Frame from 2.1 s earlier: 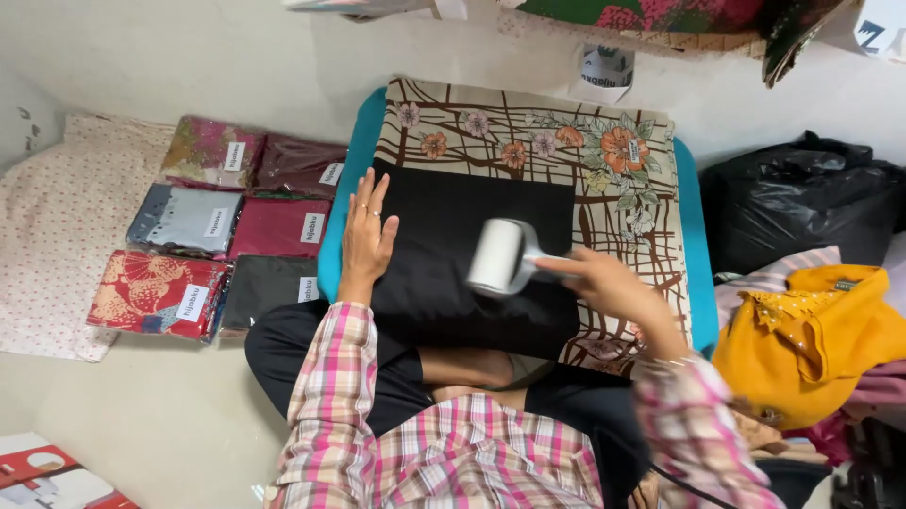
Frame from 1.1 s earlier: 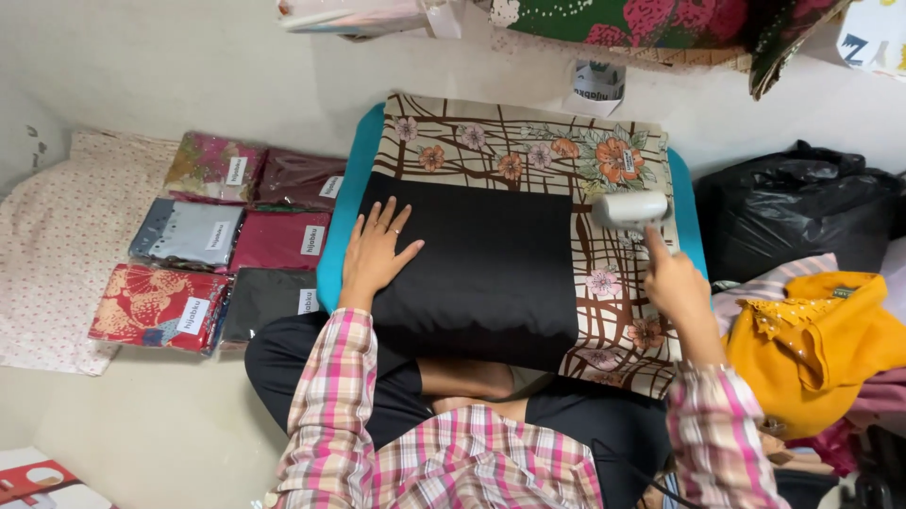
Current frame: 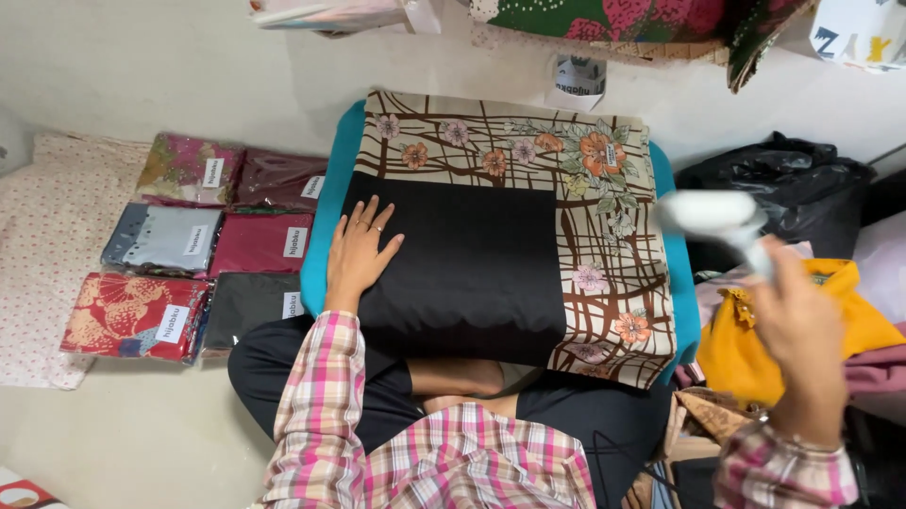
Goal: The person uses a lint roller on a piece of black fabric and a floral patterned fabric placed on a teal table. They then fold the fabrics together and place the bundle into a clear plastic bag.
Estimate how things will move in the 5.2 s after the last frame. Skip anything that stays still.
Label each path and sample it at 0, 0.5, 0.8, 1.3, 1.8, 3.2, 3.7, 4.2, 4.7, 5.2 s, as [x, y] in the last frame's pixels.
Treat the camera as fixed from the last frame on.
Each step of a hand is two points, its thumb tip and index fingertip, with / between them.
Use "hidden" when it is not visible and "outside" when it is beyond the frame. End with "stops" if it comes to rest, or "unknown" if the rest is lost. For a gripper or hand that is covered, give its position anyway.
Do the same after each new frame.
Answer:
white lint roller: [725, 229] [845, 60] [821, 66] [831, 86] [831, 86] [831, 86] [831, 86] [831, 86] [831, 86] [596, 138]
black and floral fabric: [503, 230] [503, 230] [503, 230] [500, 228] [504, 235] [550, 165] [507, 213] [506, 223] stops
left hand: [400, 238]/[388, 207] [401, 237]/[385, 202] [395, 233]/[373, 198] [347, 307]/[320, 292] [367, 364]/[366, 360] [273, 148]/[291, 129] [350, 275]/[330, 262] [342, 299]/[321, 272] [397, 269]/[378, 233] [361, 259]/[345, 227]
right hand: [756, 283]/[769, 245] [822, 130]/[869, 91] [840, 157]/[805, 133] [663, 323]/[678, 313] [657, 370]/[664, 366] [807, 209]/[808, 183] [659, 296]/[665, 278] [662, 330]/[659, 314] [784, 128]/[848, 107] [624, 194]/[636, 155]

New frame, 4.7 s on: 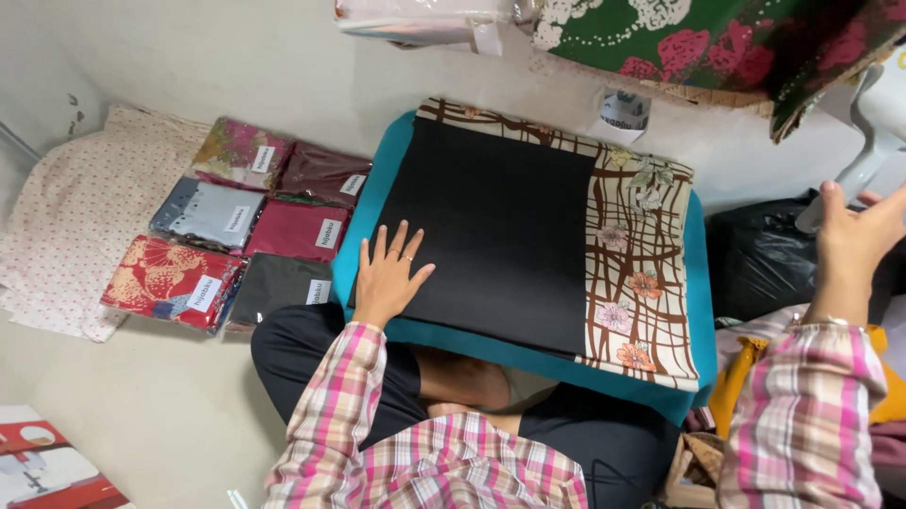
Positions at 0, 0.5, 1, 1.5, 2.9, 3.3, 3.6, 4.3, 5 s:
white lint roller: [883, 134] [647, 167] [434, 263] [442, 213] [566, 330] [656, 219] [633, 353] [670, 294] [403, 267]
left hand: [430, 268]/[417, 231] [400, 252]/[389, 221] [396, 254]/[381, 214] [400, 254]/[383, 217] [429, 276]/[414, 233] [428, 275]/[417, 235] [423, 273]/[412, 233] [423, 273]/[412, 235] [369, 256]/[373, 217]
right hand: [833, 187]/[903, 174] [663, 227]/[681, 191] [480, 293]/[458, 264] [460, 242]/[461, 216] [575, 384]/[589, 353] [652, 246]/[668, 232] [639, 411]/[657, 380] [685, 354]/[691, 314] [454, 271]/[425, 265]

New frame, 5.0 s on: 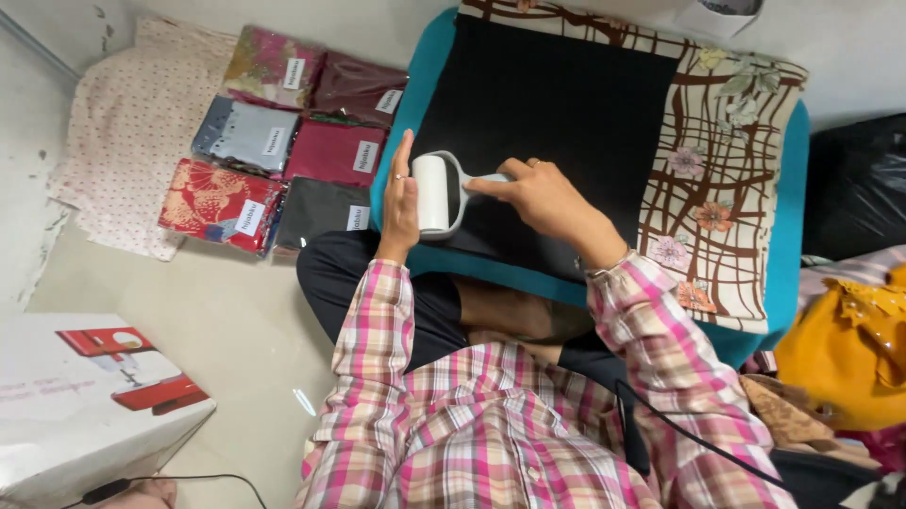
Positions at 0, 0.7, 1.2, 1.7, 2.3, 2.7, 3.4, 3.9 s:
white lint roller: [450, 191] [715, 271] [471, 162] [761, 131] [734, 296] [498, 109] [614, 249] [714, 193]
left hand: [410, 179]/[411, 133] [482, 223]/[448, 148] [441, 182]/[412, 132] [480, 215]/[448, 148] [456, 188]/[436, 149] [431, 180]/[415, 138] [468, 201]/[437, 146] [474, 211]/[436, 148]
right hand: [504, 192]/[471, 187] [780, 314]/[751, 284] [518, 186]/[487, 162] [764, 182]/[776, 140] [776, 370]/[766, 320] [538, 145]/[519, 115] [645, 296]/[640, 253] [711, 255]/[722, 208]

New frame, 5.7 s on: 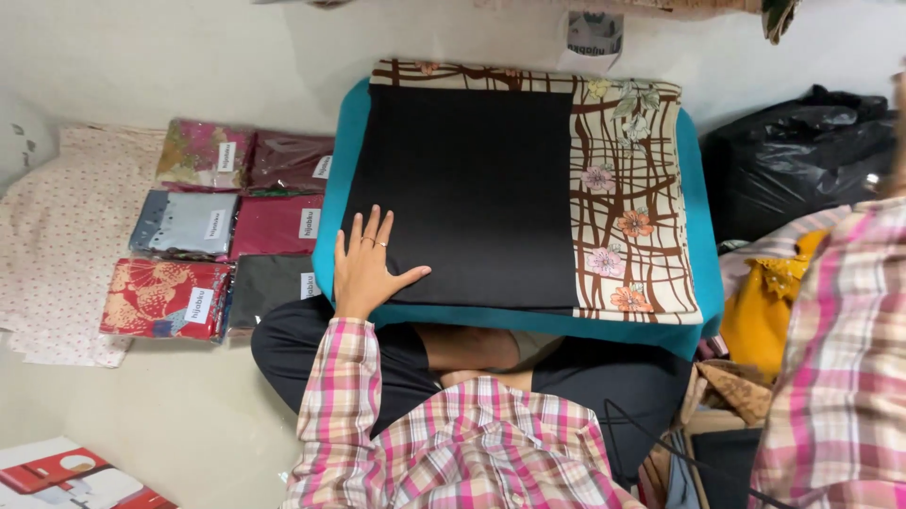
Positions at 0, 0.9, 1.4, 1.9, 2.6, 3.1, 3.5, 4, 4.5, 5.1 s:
black and floral fabric: [521, 191] [521, 191] [519, 189] [519, 190] [526, 180] [518, 251] [509, 235] [506, 218] [507, 207] [514, 202]
left hand: [430, 271]/[386, 214] [388, 303]/[389, 269] [346, 289]/[355, 276] [344, 290]/[353, 272] [331, 215]/[340, 209] [289, 361]/[307, 345] [328, 344]/[339, 341] [323, 296]/[332, 293] [396, 195]/[379, 171] [404, 177]/[385, 144]
right hand: [905, 51]/[905, 23] [829, 146]/[826, 137] [682, 292]/[691, 298] [667, 336]/[677, 298] [724, 283]/[732, 258] [835, 371]/[814, 354] [733, 335]/[720, 320] [714, 264]/[704, 262] [646, 158]/[667, 154] [647, 143]/[660, 147]

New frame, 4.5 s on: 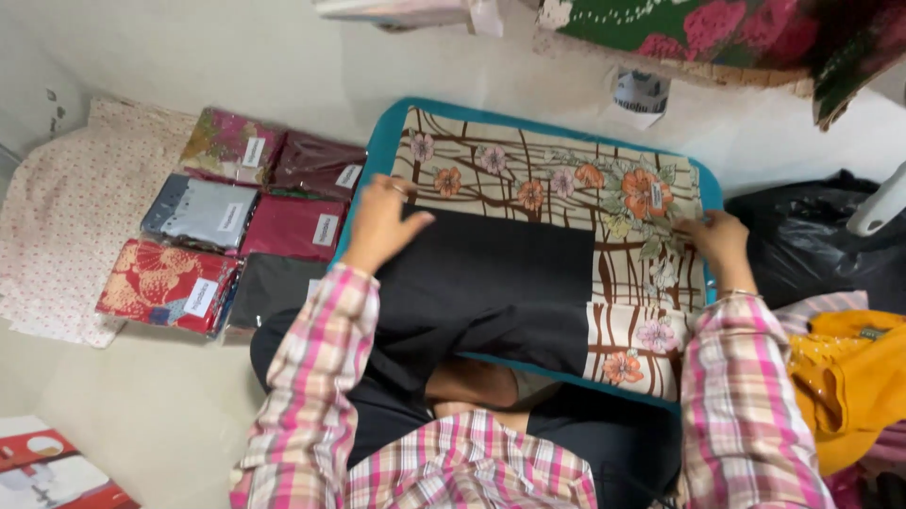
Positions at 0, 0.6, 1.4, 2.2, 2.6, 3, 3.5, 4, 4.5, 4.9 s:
black and floral fabric: [535, 252] [543, 247] [534, 266] [600, 238] [618, 151] [548, 262] [543, 270] [541, 267] [541, 267] [539, 257]
left hand: [429, 226]/[416, 199] [438, 208]/[426, 173] [399, 193]/[391, 186] [352, 79]/[340, 95] [337, 155]/[333, 156] [381, 335]/[379, 320] [394, 299]/[402, 267] [377, 309]/[363, 294] [368, 329]/[355, 308] [382, 226]/[362, 214]
right hand: [680, 224]/[699, 223] [681, 209]/[693, 215] [685, 251]/[685, 225] unknown

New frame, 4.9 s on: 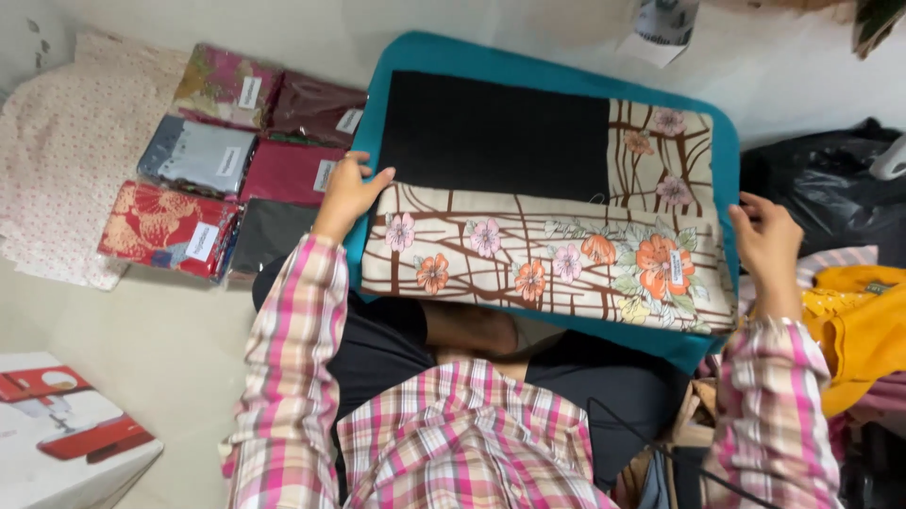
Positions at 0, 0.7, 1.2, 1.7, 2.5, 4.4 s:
black and floral fabric: [546, 202] [541, 201] [550, 187] [553, 169] [547, 192] [536, 212]
left hand: [386, 171]/[366, 159] [401, 82]/[391, 75] [396, 59]/[387, 41] [398, 35]/[390, 2] [392, 211]/[363, 177] [370, 275]/[356, 262]
right hand: [734, 212]/[746, 199] [702, 120]/[706, 119] [730, 123]/[735, 125] [749, 96]/[768, 73] [699, 267]/[723, 255] [773, 165]/[806, 130]

